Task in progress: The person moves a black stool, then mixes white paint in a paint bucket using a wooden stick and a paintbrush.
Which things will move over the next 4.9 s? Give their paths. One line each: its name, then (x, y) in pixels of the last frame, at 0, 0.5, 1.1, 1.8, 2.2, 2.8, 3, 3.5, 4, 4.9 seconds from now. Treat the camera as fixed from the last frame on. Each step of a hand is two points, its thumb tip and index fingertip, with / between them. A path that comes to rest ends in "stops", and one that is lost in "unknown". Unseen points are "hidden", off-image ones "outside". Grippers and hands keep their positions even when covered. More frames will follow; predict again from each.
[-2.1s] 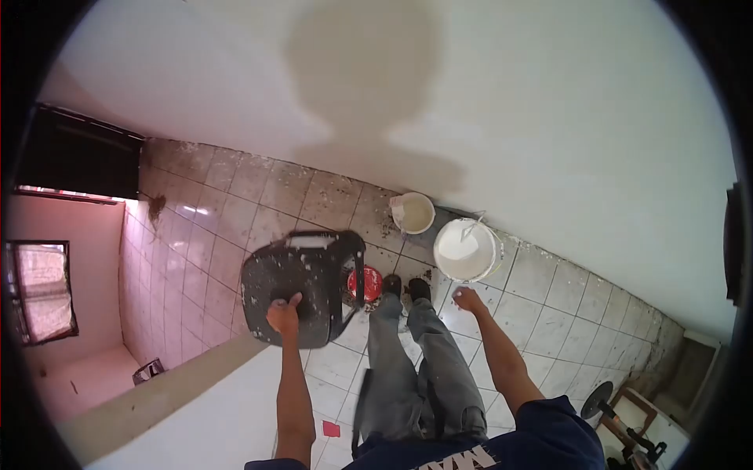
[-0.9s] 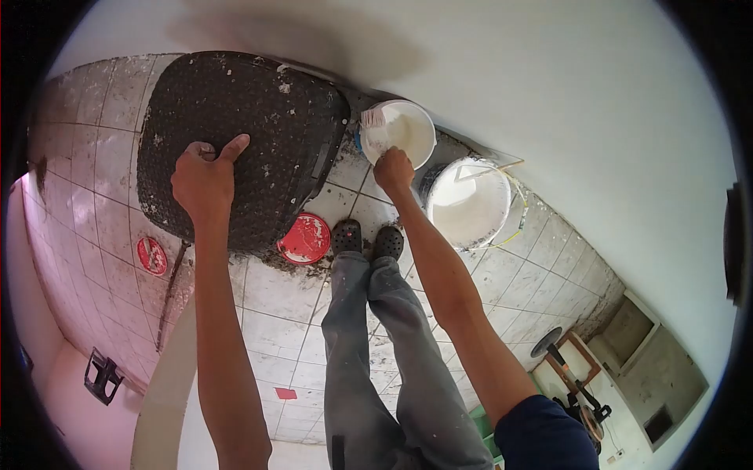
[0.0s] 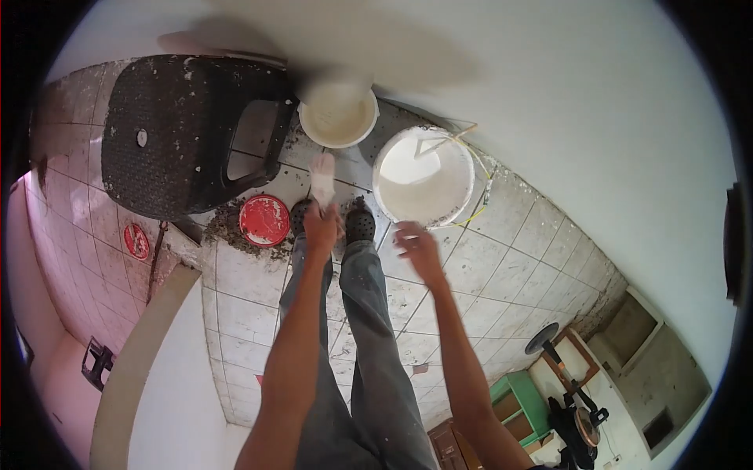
small blue bucket with white interior: (338, 112) (338, 110) (344, 160) (376, 160) (366, 139) stops
large paint bucket with yellow handle: (424, 177) (424, 177) (427, 172) (450, 222) (451, 221) (443, 189) stops
paintbrush with blue handle: (322, 188) (298, 131) (312, 167) (341, 184) (290, 235) (165, 406) (153, 388) (81, 323) (106, 348) (75, 353)
wooden stirring stick: (447, 140) (447, 140) (450, 137) (470, 195) (472, 196) hidden hidden hidden hidden hidden
left hand: (336, 203)/(333, 202) (334, 135)/(318, 145) (322, 183)/(314, 185) (338, 200)/(332, 198) (295, 250)/(288, 252) (207, 386)/(220, 389) (164, 398)/(168, 389) (70, 347)/(73, 339) (104, 350)/(103, 338) (67, 360)/(67, 358)
right hand: (400, 238)/(398, 228) (478, 195)/(490, 188) (472, 203)/(467, 215) (480, 252)/(475, 257) (479, 253)/(479, 246) (407, 301)/(408, 291) (288, 256)/(295, 244) unknown

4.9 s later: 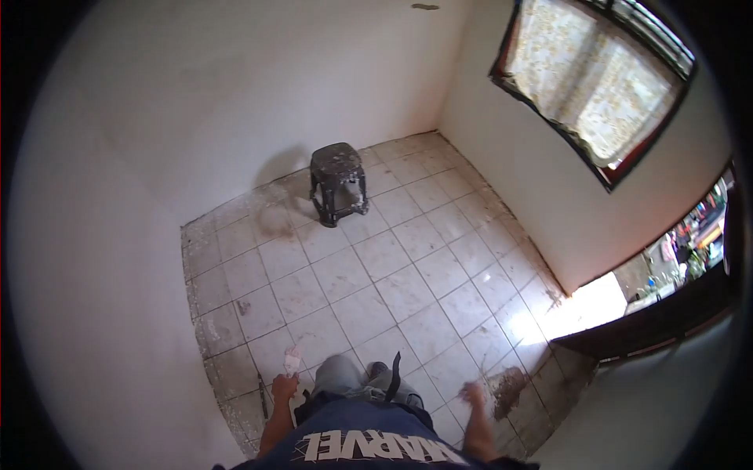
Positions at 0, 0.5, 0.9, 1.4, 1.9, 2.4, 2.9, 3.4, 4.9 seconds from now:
heavily paint-splattered black stool: (339, 182) (339, 182) (339, 182) (333, 170) (332, 176) (320, 201) (318, 303) (326, 429) hidden
paintbrush with blue handle: (291, 365) (266, 319) (248, 234) (307, 235) (365, 242) (465, 270) (473, 288) (493, 366) outside
left hand: (296, 374)/(295, 384) (280, 321)/(278, 327) (262, 234)/(264, 241) (319, 229)/(324, 235) (377, 231)/(382, 233) (464, 260)/(465, 254) (466, 284)/(461, 279) (483, 364)/(477, 360) outside
right hand: (458, 385)/(457, 388) (395, 190)/(393, 195) (340, 148)/(340, 152) (335, 155)/(334, 155) (336, 164)/(337, 164) (325, 218)/(326, 219) (425, 350)/(424, 350) (323, 427)/(321, 432) unknown

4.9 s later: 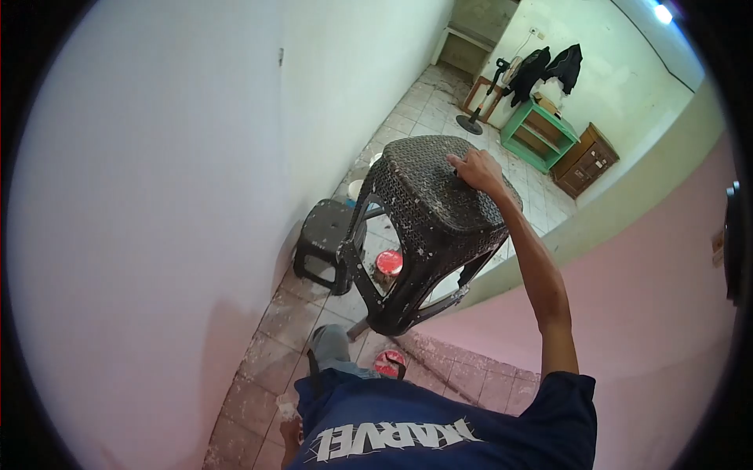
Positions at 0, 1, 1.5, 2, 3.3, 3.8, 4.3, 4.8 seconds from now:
heavily paint-splattered black stool: (426, 223) (384, 145) (366, 172) (359, 196) (356, 221) stops
large paint bucket with yellow handle: (375, 160) (375, 160) (375, 160) (375, 160) (388, 172) (406, 140) (400, 130) (366, 162)
paintbrush with blue handle: (286, 411) (300, 262) (385, 156) (398, 184) (433, 189) (449, 207) (434, 217) (451, 219)
wooden stirring stick: hidden hidden (382, 153) (382, 153) (377, 158) (391, 127) (384, 112) (351, 143)
left hand: (296, 416)/(297, 421) (312, 261)/(316, 267) (397, 157)/(397, 165) (404, 182)/(405, 188) (441, 185)/(442, 189) (457, 201)/(462, 204) (440, 211)/(446, 216) (454, 211)/(459, 215)
right hand: (447, 156)/(466, 171) (393, 103)/(402, 110) (387, 129)/(387, 131) (375, 153)/(373, 153) (393, 160)/(393, 159) (409, 123)/(410, 125) (404, 100)/(406, 103) (373, 125)/(373, 128)

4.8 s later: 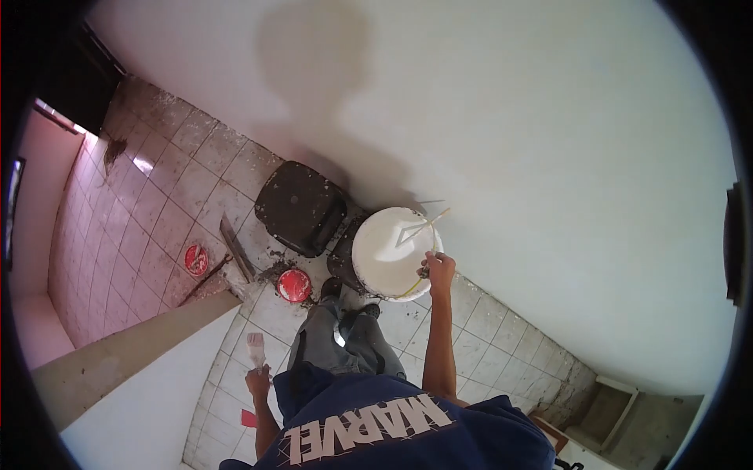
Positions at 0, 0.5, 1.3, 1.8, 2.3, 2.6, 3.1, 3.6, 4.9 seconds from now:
large paint bucket with yellow handle: (397, 254) (399, 251) (397, 237) (463, 287) stops
paintbrush with blue handle: (258, 355) (253, 337) (310, 329) (210, 354) (146, 309) (124, 266) (133, 120) (208, 2) (210, 9)
wooden stirring stick: (424, 227) (419, 218) (413, 205) (482, 261) stops
left hand: (267, 365)/(265, 370) (266, 355)/(254, 348) (324, 343)/(340, 343) (222, 350)/(239, 348) (155, 309)/(169, 310) (128, 260)/(139, 259) (140, 126)/(144, 135) (192, 17)/(192, 24) (191, 18)/(199, 22)
right hand: (429, 253)/(427, 256) (447, 275)/(456, 285) (417, 324)/(413, 319) (388, 359)/(384, 355) (317, 329)/(317, 327) (291, 290)/(293, 292) (237, 153)/(239, 156) (212, 234)/(213, 234) (177, 196)/(178, 198)

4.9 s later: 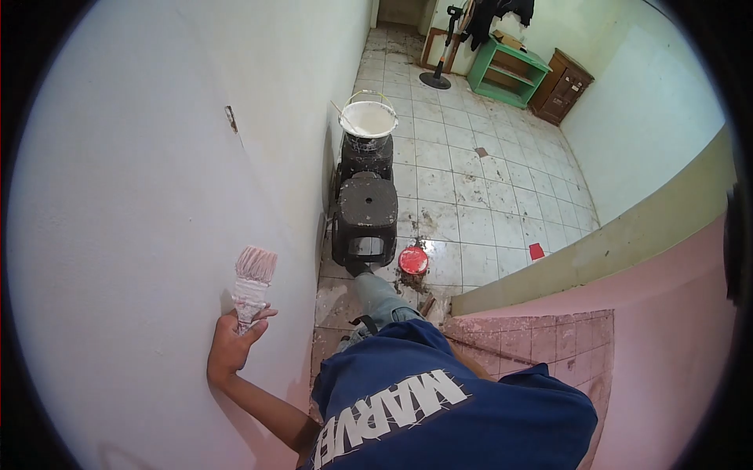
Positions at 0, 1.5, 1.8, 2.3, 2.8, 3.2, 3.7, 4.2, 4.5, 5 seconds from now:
paintbrush with blue handle: (251, 294) (362, 116) (371, 73) (385, 91) (370, 114) (372, 102) (381, 78) (383, 101) stops
wooden stirring stick: (345, 116) (345, 116) (345, 116) (345, 116) (345, 116) (345, 116) (345, 116) (341, 111) (344, 108) (351, 98)
left hand: (266, 324)/(269, 310) (369, 123)/(369, 127) (367, 98)/(361, 100) (337, 69)/(335, 68) (325, 96)/(324, 98) (333, 91)/(333, 94) (345, 101)/(338, 108) (340, 99)/(340, 101) (345, 95)/(345, 97) (356, 84)/(354, 91)
right hand: (425, 331)/(426, 333) (368, 138)/(358, 133) (383, 94)/(377, 90) (392, 89)/(394, 91) (373, 111)/(375, 112) (376, 100)/(380, 101) (384, 75)/(386, 78) (385, 97)/(387, 98) (383, 101)/(384, 103) (380, 101)/(381, 103)

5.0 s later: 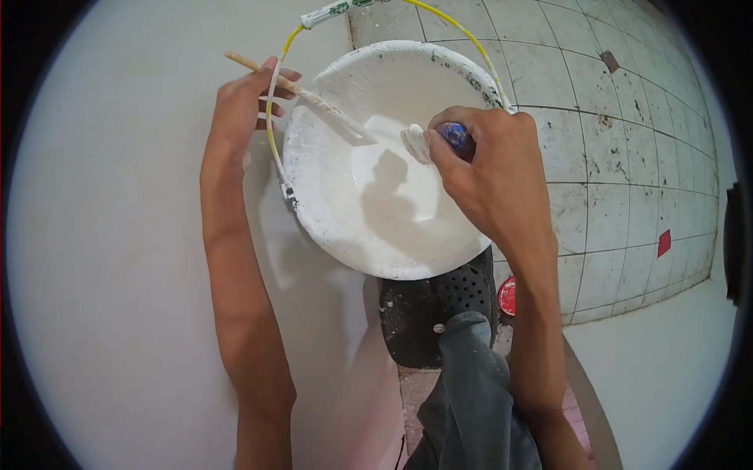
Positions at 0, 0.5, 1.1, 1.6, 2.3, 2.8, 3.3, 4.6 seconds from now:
large paint bucket with yellow handle: (394, 161) (394, 161) (394, 161) (421, 169) (394, 213) (398, 174) (406, 172) (406, 172)
paintbrush with blue handle: (431, 141) (447, 135) (462, 151) (486, 191) (525, 364) (497, 278) (534, 209) (519, 183)
wooden stirring stick: (300, 93) (301, 98) (349, 71) (356, 81) (356, 81) (356, 81) (352, 71) (346, 218)
left hand: (268, 56)/(286, 74) (311, 95)/(283, 97) (361, 46)/(320, 47) (292, 115)/(303, 53) (308, 270)/(341, 259) (375, 283)/(377, 299) (350, 40)/(320, 48) (349, 207)/(349, 202)
right hand: (444, 138)/(452, 143) (463, 132)/(472, 139) (471, 147)/(481, 144) (505, 179)/(512, 168) (576, 430)/(594, 391) (550, 311)/(548, 273) (567, 229)/(566, 205) (556, 198)/(552, 182)

